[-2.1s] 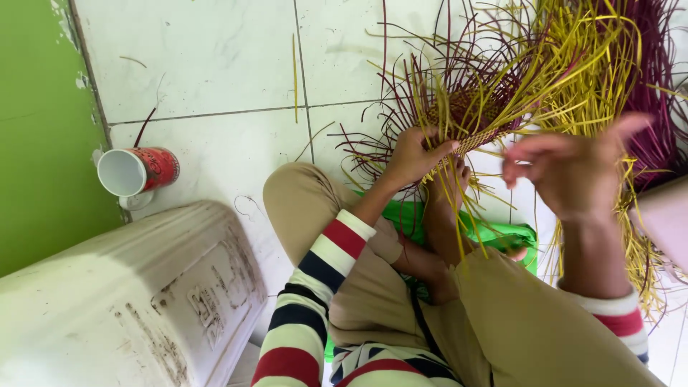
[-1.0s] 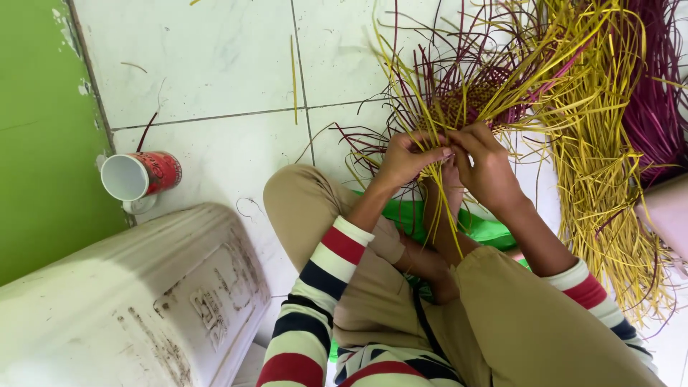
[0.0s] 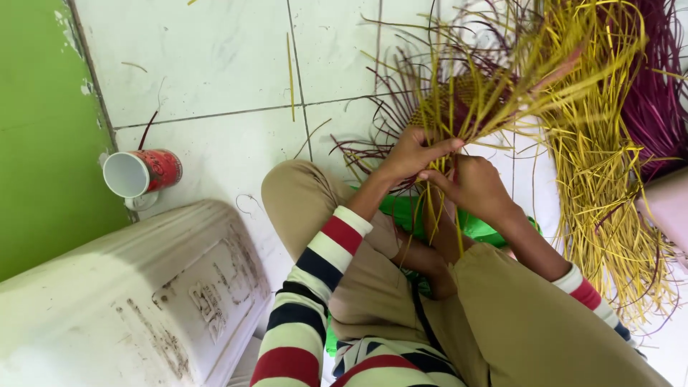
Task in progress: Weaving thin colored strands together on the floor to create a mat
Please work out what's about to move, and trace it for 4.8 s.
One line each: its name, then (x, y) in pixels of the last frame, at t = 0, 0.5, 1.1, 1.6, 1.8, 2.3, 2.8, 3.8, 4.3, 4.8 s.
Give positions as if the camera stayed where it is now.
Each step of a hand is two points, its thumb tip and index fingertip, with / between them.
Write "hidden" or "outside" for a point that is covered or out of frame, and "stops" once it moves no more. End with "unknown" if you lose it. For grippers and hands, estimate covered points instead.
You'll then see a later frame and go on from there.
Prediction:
partly woven yellow and maroon mat: (459, 116) (455, 114) (431, 126) (442, 118) (444, 119) (450, 124) (450, 122) (438, 125) (441, 118) (447, 115)
left hand: (455, 147)/(447, 156) (435, 135)/(431, 149) (417, 135)/(414, 157) (439, 136)/(412, 157) (447, 141)/(416, 160) (425, 143)/(398, 158) (424, 163)/(421, 156) (405, 169)/(402, 164) (410, 155)/(412, 152) (421, 154)/(419, 151)
right hand: (424, 178)/(455, 186) (486, 129)/(519, 87) (420, 142)/(439, 105) (550, 154)/(574, 119) (631, 130)/(618, 129) (415, 174)/(431, 198) (417, 169)/(426, 191) (439, 164)/(432, 150) (415, 147)/(412, 144) (430, 156)/(423, 148)

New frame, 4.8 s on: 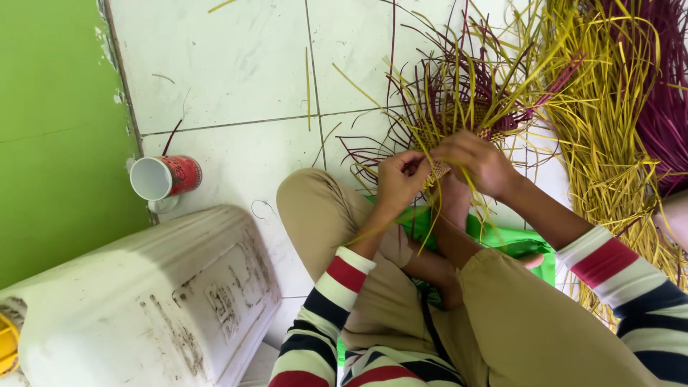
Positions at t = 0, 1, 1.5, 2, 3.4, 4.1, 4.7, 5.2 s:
left hand: (432, 161)/(430, 157) (441, 154)/(436, 153) (439, 154)/(435, 156) (445, 154)/(442, 149) (454, 152)/(446, 158) (454, 151)/(446, 155) (455, 150)/(445, 144) (456, 152)/(451, 142)
right hand: (441, 162)/(434, 155) (449, 144)/(453, 125) (451, 166)/(451, 163) (454, 146)/(463, 137) (456, 140)/(463, 138) (461, 147)/(463, 145) (474, 139)/(475, 138) (464, 146)/(463, 141)

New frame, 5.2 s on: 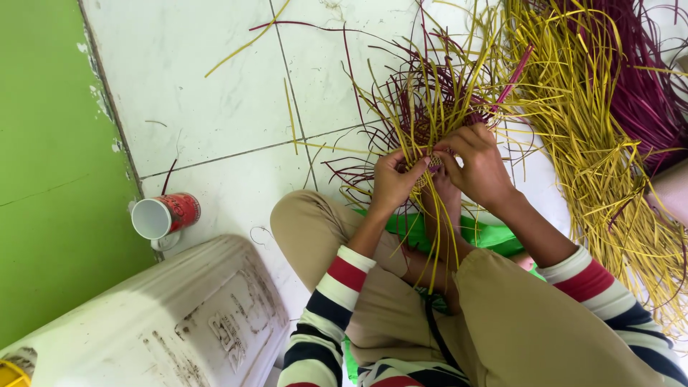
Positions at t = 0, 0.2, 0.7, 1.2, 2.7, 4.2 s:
left hand: (431, 158)/(426, 149) (431, 157)/(428, 150) (428, 155)/(428, 148) (426, 155)/(426, 151) (437, 147)/(424, 156) (398, 164)/(396, 163)
right hand: (438, 151)/(436, 147) (433, 153)/(431, 148) (432, 150)/(431, 146) (441, 168)/(431, 160) (359, 202)/(357, 199) (414, 175)/(408, 164)

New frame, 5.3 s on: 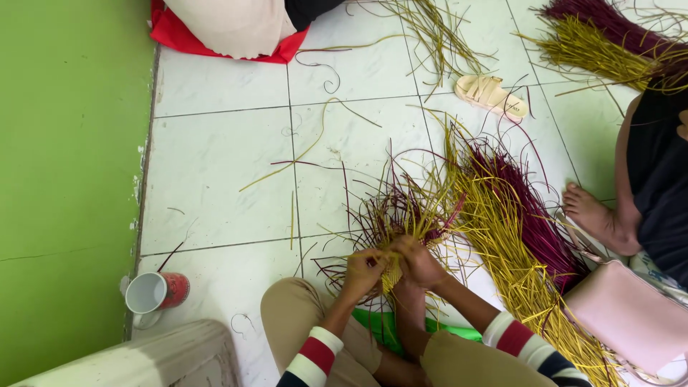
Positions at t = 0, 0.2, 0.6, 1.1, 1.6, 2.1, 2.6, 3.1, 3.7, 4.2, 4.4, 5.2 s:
left hand: (388, 254)/(387, 253) (387, 260)/(384, 256) (384, 254)/(383, 255) (393, 257)/(388, 256) (389, 254)/(389, 258) (390, 256)/(391, 251) (394, 255)/(392, 252) (398, 255)/(397, 250) (394, 254)/(393, 252) (405, 256)/(399, 256) (394, 249)/(390, 251) (394, 246)/(392, 251)
right hand: (397, 256)/(388, 251) (388, 251)/(389, 248) (394, 265)/(389, 263) (398, 245)/(397, 248) (401, 260)/(397, 260) (392, 250)/(395, 248) (395, 258)/(393, 249) (400, 253)/(396, 249) (397, 259)/(395, 255) (401, 245)/(396, 238) (409, 239)/(408, 224) (403, 254)/(402, 253)

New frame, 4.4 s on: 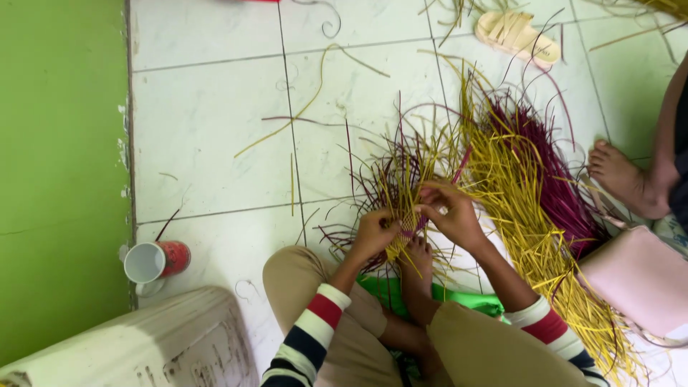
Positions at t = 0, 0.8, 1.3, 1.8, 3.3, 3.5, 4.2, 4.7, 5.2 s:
left hand: (403, 219)/(398, 221) (403, 215)/(401, 220) (408, 220)/(403, 217) (406, 220)/(401, 215) (410, 232)/(404, 220) (404, 220)/(399, 221) stops
right hand: (420, 210)/(419, 193) (413, 224)/(411, 223) (419, 209)/(418, 207) (412, 216)/(409, 213) (410, 221)/(409, 216) (385, 265)/(387, 257) (410, 252)/(405, 243) (414, 218)/(409, 214) (412, 219)/(410, 216)

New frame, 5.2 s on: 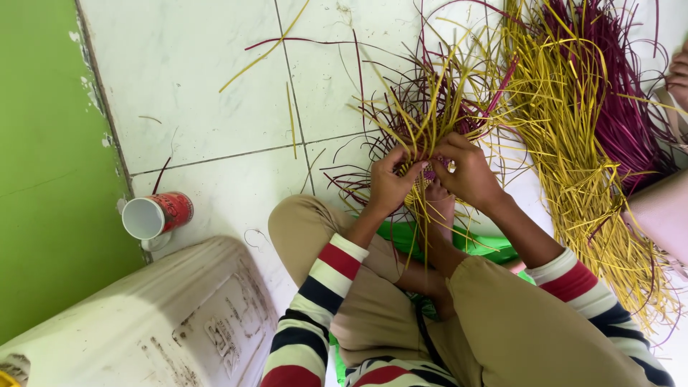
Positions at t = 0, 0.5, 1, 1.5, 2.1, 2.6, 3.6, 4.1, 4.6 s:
left hand: (425, 160)/(422, 151) (447, 168)/(435, 160) (405, 166)/(400, 165) (397, 166)/(393, 166) (406, 172)/(406, 165) (406, 167)/(408, 165) (405, 163)/(405, 163) (411, 167)/(409, 161) (414, 164)/(414, 165)
right hand: (433, 162)/(430, 158) (370, 200)/(359, 198) (439, 169)/(437, 159) (418, 178)/(411, 167) (410, 162)/(405, 160) (414, 165)/(406, 158) (438, 162)/(433, 156) (416, 162)/(414, 157) (425, 179)/(418, 175)

